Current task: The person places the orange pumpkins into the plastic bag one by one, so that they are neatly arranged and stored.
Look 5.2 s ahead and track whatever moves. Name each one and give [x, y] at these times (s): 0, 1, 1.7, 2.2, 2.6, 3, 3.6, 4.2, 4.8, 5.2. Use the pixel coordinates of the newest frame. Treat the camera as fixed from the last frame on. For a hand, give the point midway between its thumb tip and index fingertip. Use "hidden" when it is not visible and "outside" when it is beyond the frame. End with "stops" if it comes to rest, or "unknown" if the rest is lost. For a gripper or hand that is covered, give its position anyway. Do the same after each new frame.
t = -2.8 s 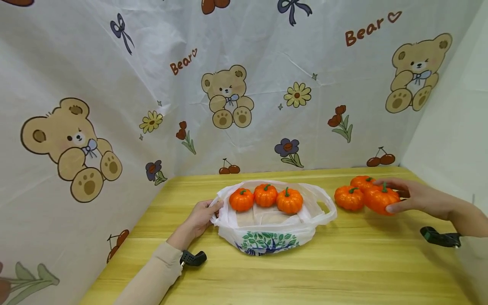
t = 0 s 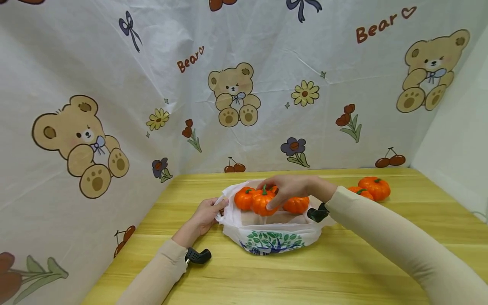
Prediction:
small orange pumpkin: [265, 202] [250, 214] stops
right hand: [264, 202] [250, 214] [253, 215] [265, 209] [282, 207] [300, 203] [335, 187] [366, 177] [372, 172] [374, 177]

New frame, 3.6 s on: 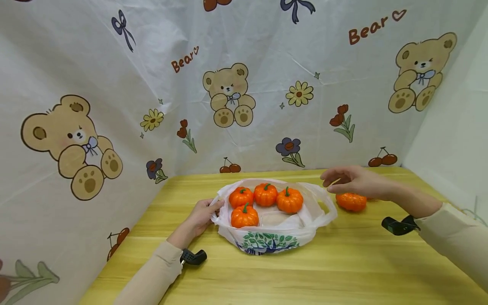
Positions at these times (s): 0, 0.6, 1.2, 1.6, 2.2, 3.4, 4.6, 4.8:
small orange pumpkin: [368, 187] [368, 187] [368, 187] [368, 187] [368, 186] [361, 173] [317, 186] [310, 189]
right hand: [329, 187] [360, 176] [365, 171] [367, 177] [368, 182] [361, 168] [315, 183] [307, 185]

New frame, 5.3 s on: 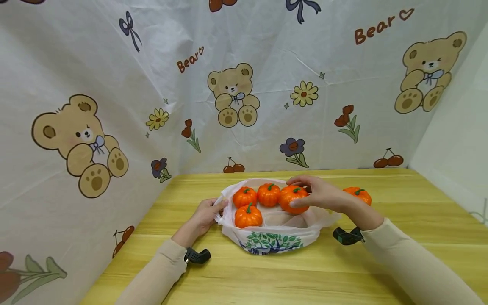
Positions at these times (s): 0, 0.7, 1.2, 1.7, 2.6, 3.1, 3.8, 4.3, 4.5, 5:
small orange pumpkin: [294, 199] [278, 212] [275, 215] stops
right hand: [292, 195] [275, 208] [273, 213] [273, 216] [291, 202] [311, 193] [343, 178] [355, 184] [356, 187] [355, 194]

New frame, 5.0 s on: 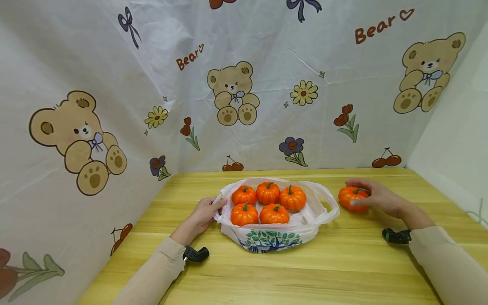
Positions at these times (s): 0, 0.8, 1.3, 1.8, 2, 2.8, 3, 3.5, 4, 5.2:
small orange pumpkin: [354, 197] [354, 197] [353, 189] [340, 182] [330, 183] [305, 203] [302, 207] [300, 212] [301, 215] [300, 218]
right hand: [353, 193] [352, 195] [352, 188] [337, 182] [327, 184] [302, 205] [300, 210] [299, 215] [302, 219] [307, 219]

